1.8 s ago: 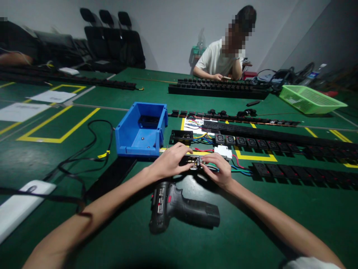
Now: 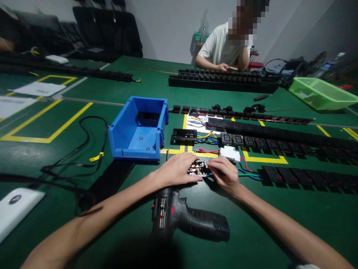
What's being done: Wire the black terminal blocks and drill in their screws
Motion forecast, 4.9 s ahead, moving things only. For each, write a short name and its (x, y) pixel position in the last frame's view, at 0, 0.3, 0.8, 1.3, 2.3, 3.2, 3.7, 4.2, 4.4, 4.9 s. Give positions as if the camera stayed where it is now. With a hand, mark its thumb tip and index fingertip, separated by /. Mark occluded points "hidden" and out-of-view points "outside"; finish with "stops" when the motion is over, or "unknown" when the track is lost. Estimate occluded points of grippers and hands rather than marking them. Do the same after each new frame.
blue and green wires: (245, 173) (243, 173) (242, 173) (242, 173) (243, 174) (220, 175) stops
left hand: (202, 179)/(199, 162) (202, 179)/(197, 163) (201, 179)/(197, 163) (200, 179)/(197, 163) (201, 172)/(204, 170) (196, 156)/(197, 154) (194, 157)/(196, 155) (193, 161)/(195, 160) stops
right hand: (211, 169)/(207, 165) (212, 168)/(207, 165) (212, 168)/(208, 164) (212, 170)/(209, 165) (208, 177)/(207, 176) (181, 225)/(169, 193) (183, 226)/(169, 197) (212, 156)/(210, 147) (209, 153)/(210, 150) (211, 156)/(217, 156)

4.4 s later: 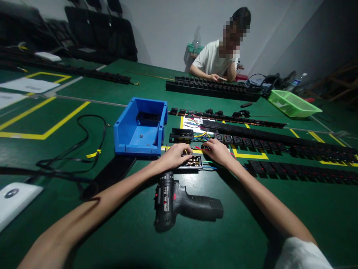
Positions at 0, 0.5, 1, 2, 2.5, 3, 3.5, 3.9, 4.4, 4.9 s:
black cordless drill: (180, 201) (180, 201) (180, 201) (180, 201) (180, 201) (180, 201) (180, 201) (182, 206) (245, 193) (239, 187)
red wire: (201, 149) (203, 154) (205, 157) (204, 156) (205, 156) (212, 153) stops
left hand: (191, 156)/(192, 154) (191, 156)/(190, 155) (191, 156)/(190, 155) (192, 156)/(190, 155) (192, 156)/(190, 156) (191, 157)/(190, 156) (192, 154)/(192, 155) (192, 148)/(191, 148) (190, 136)/(188, 135) (194, 148)/(194, 146)
right hand: (204, 149)/(204, 147) (206, 152)/(211, 152) (206, 155)/(210, 155) (202, 159)/(207, 155) (205, 158)/(207, 154) (198, 179)/(196, 171) (188, 211)/(174, 185) (192, 221)/(179, 186) (242, 201)/(229, 194) (242, 185)/(229, 190)

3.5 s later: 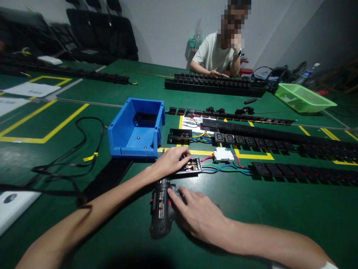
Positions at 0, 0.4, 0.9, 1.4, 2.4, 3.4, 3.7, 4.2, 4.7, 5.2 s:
black cordless drill: (175, 208) (177, 213) (246, 201) (240, 192) stops
left hand: (189, 157)/(189, 157) (188, 150)/(188, 151) (184, 138)/(184, 137) (190, 151)/(190, 149) (188, 150)/(191, 146) (188, 148)/(188, 145) (188, 148)/(187, 146) stops
right hand: (184, 218)/(169, 190) (186, 230)/(173, 192) (241, 211)/(227, 202) (243, 191)/(228, 197) (238, 188)/(226, 195) stops

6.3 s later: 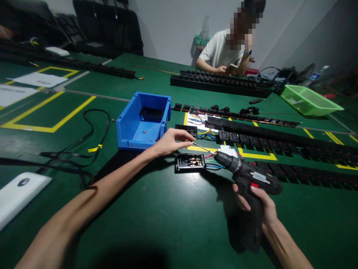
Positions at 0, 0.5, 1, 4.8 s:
black cordless drill: (249, 188) (300, 182) (291, 164) hidden
left hand: (194, 144)/(195, 141) (198, 156)/(200, 155) (198, 164)/(203, 156) (198, 169)/(199, 157)
right hand: (250, 186)/(235, 189) (287, 192)/(280, 190) (271, 170)/(262, 162) unknown

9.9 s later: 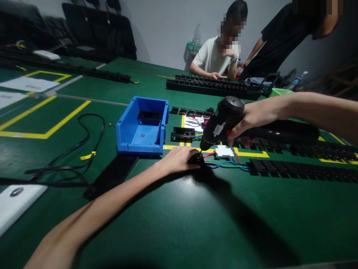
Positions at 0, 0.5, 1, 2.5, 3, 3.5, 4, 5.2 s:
black cordless drill: (235, 125) (233, 124) (236, 123) hidden (239, 129) (242, 129) (250, 129) (251, 134)
right hand: (228, 140)/(226, 140) (228, 139)/(237, 138) (231, 136)/(232, 137) unknown

